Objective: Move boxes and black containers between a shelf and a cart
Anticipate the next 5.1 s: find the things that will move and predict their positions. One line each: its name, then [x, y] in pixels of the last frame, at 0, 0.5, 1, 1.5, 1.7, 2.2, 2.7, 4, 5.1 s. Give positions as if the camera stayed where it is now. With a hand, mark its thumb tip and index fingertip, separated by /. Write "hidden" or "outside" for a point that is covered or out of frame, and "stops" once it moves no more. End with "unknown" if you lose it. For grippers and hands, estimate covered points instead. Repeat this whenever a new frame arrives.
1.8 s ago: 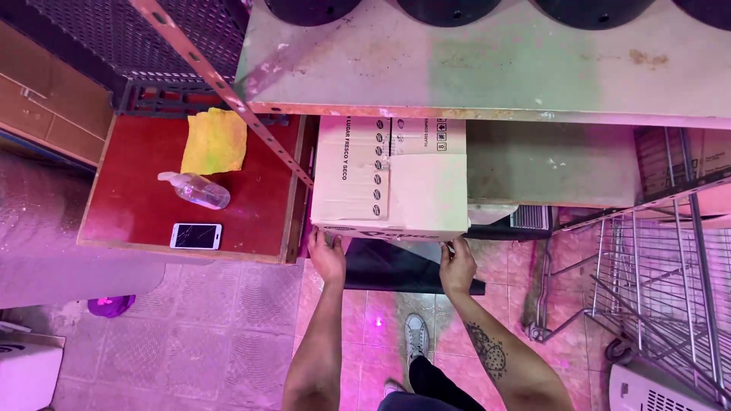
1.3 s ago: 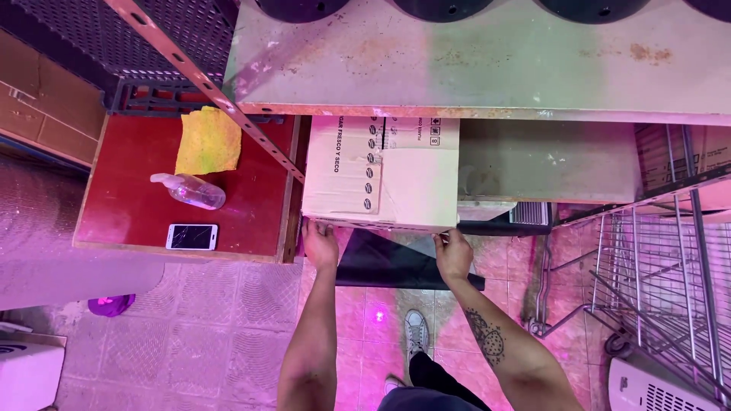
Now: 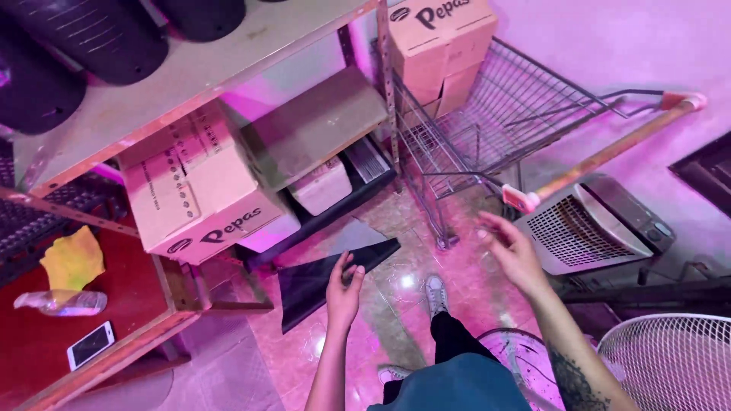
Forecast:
Pepas cardboard box: [440, 48] [440, 48] [425, 55] [443, 73] [450, 77] [522, 15] [506, 89] [319, 142] [307, 146]
left hand: [361, 269]/[347, 251] [424, 120]/[404, 107] [426, 60]/[399, 54] [426, 71]/[397, 79] [430, 83]/[403, 81] [470, 30]/[434, 17] [432, 201]/[369, 150] [305, 223]/[290, 222] [299, 214]/[282, 222]
right hand: [478, 235]/[478, 210] [541, 72]/[546, 63] [486, 30]/[497, 21] [492, 21]/[506, 29] [497, 34]/[500, 39] outside [622, 107]/[619, 111] [385, 183]/[394, 175] [369, 176]/[380, 168]

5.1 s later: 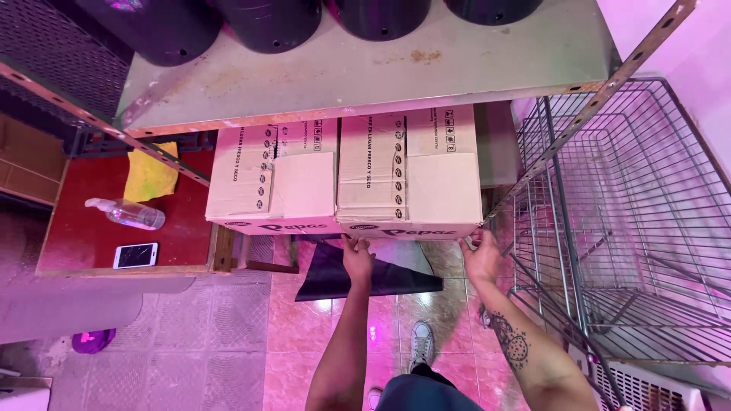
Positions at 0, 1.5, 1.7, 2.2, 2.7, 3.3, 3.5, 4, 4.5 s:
Pepas cardboard box with torn tape: [276, 177] [276, 177] [276, 177] [276, 177] [276, 177] [276, 177] [276, 177] [280, 176] [244, 203]
left hand: [364, 240]/[344, 235] outside outside outside outside/[218, 399] [241, 261]/[234, 253] [237, 248]/[229, 243] [249, 232]/[229, 220] [202, 265]/[179, 236]
right hand: [456, 243]/[473, 241] outside outside outside [343, 410]/[359, 373] [323, 264]/[339, 243] [325, 248]/[346, 229] [327, 238]/[351, 221] [314, 276]/[329, 232]

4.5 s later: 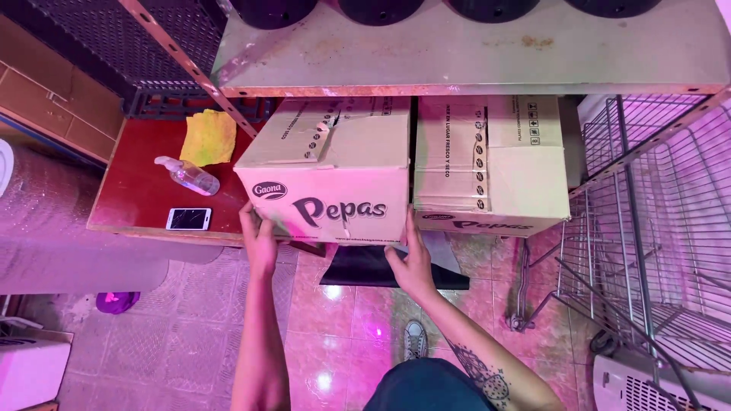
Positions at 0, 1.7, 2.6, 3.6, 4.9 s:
Pepas cardboard box with torn tape: [331, 171] outside outside outside outside
Pepas cardboard box: [489, 163] [489, 163] [489, 163] [489, 163] [526, 350]
left hand: [277, 229]/[258, 199] outside [695, 161]/[669, 127] [536, 255]/[533, 242] [410, 384]/[409, 302]
right hand: [387, 253]/[408, 209] outside outside [718, 218]/outside outside/[682, 345]

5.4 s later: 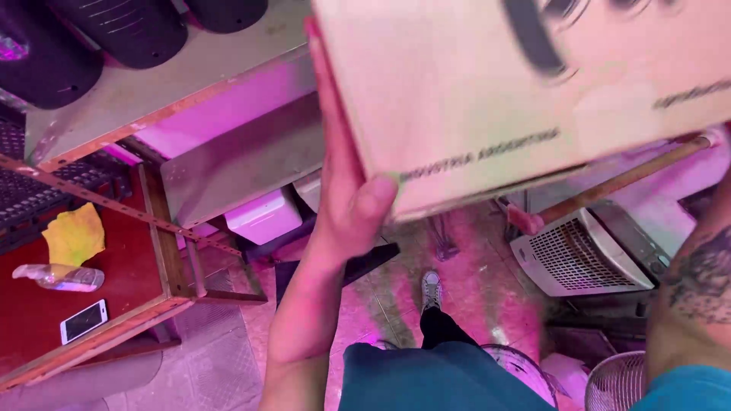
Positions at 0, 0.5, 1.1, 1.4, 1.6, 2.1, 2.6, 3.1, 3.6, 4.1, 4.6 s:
Pepas cardboard box: [537, 91] [602, 26] [522, 63] [510, 72] [499, 89] [485, 94] [479, 92] [477, 102] stops
left hand: [384, 178]/[316, 56] [513, 24]/outside [465, 79]/[437, 65] [475, 100]/[443, 84] [466, 115]/[438, 100] [456, 122]/[432, 105] [454, 118]/[428, 105] [419, 143]/[404, 127] [271, 291]/[258, 269] outside/[196, 380] outside

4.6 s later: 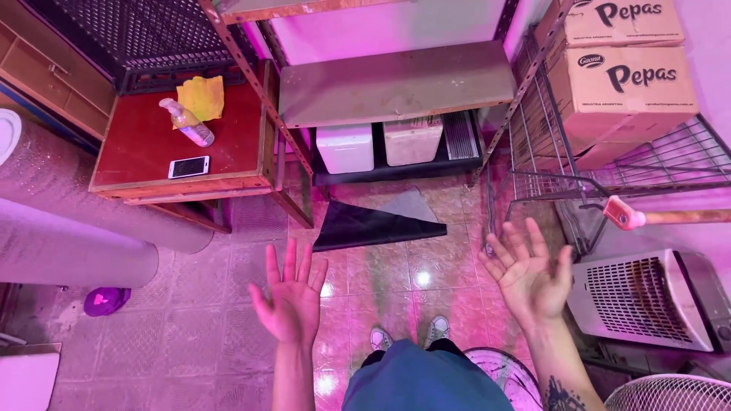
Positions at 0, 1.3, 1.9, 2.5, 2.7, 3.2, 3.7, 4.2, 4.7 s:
black plastic plant pot: outside outside outside outside outside [303, 14] [473, 98] [671, 110] [691, 94]
left hand: [265, 279]/[273, 243] outside outside outside outside [290, 63]/[265, 48] [437, 133]/[420, 109] [619, 101]/[624, 82] [683, 70]/[682, 54]
right hand: [560, 247]/[521, 219] outside outside outside outside [358, 24]/[364, 10] [523, 130]/[532, 115] outside outside

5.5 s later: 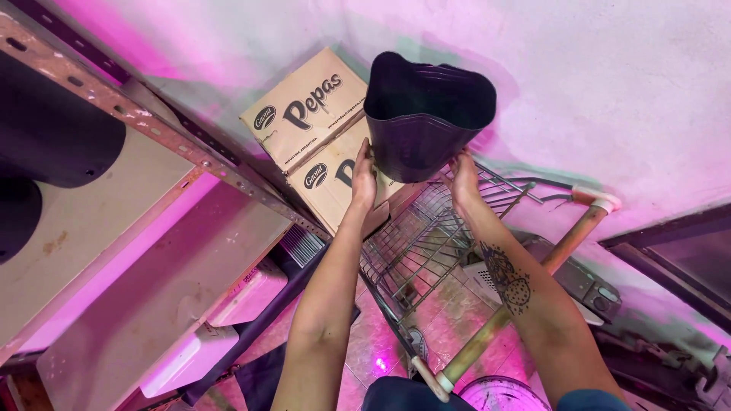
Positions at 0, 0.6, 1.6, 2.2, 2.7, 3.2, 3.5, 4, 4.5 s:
black plastic plant pot: outside outside outside outside outside outside outside outside [248, 392]
left hand: [370, 162]/[365, 138] [248, 342]/[245, 308] outside outside outside outside outside outside outside
right hand: [458, 151]/[463, 140] [459, 263]/[461, 231] outside outside outside outside outside outside outside/[323, 383]

